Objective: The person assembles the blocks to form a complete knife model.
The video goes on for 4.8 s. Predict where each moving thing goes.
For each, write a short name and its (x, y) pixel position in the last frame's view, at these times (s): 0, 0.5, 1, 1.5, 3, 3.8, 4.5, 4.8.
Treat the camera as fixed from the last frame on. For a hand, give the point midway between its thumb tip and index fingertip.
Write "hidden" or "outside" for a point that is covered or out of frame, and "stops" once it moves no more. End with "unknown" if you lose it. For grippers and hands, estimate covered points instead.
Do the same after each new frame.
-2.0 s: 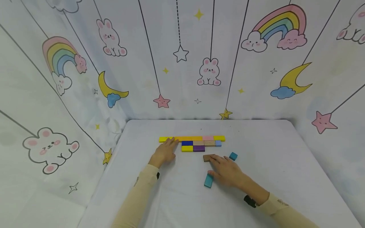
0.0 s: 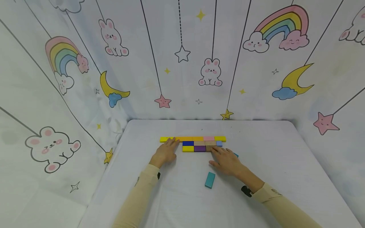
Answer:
teal rectangular block: hidden hidden (223, 166) (223, 166) (216, 164) (209, 161) (202, 158) (199, 157)
right hand: (212, 156) (212, 155) (215, 159) (223, 167) (218, 174) (211, 171) (202, 168) (200, 167)

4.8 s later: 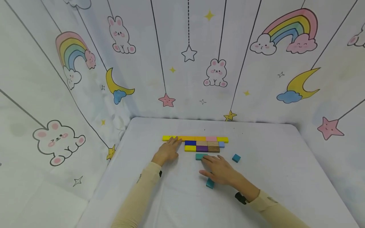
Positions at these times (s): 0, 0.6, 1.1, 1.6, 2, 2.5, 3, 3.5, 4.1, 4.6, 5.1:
teal rectangular block: (202, 157) (197, 155) (193, 154) (191, 153) stops
teal rectangular block: (211, 181) (211, 181) (211, 181) (211, 181) (211, 181) (211, 181) (211, 181) (211, 180) (210, 175) (209, 170) (207, 165)
right hand: (202, 167) (197, 165) (193, 165) (190, 164) (190, 163) (195, 166) (209, 179) (218, 188) (216, 186) (213, 181) (211, 175)

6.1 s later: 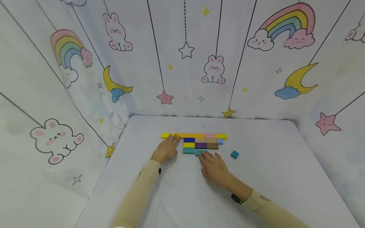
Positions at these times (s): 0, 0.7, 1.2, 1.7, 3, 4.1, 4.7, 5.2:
small teal square block: (234, 154) (234, 154) (234, 154) (234, 154) (232, 155) (218, 153) (213, 152) (211, 152)
right hand: (202, 164) (201, 161) (201, 162) (212, 155) (228, 165) (216, 165) (211, 163) (209, 163)

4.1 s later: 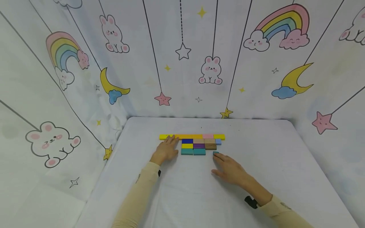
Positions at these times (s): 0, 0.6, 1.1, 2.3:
small teal square block: (216, 154) (211, 152) stops
right hand: (214, 165) (209, 164) (207, 164) (207, 162)

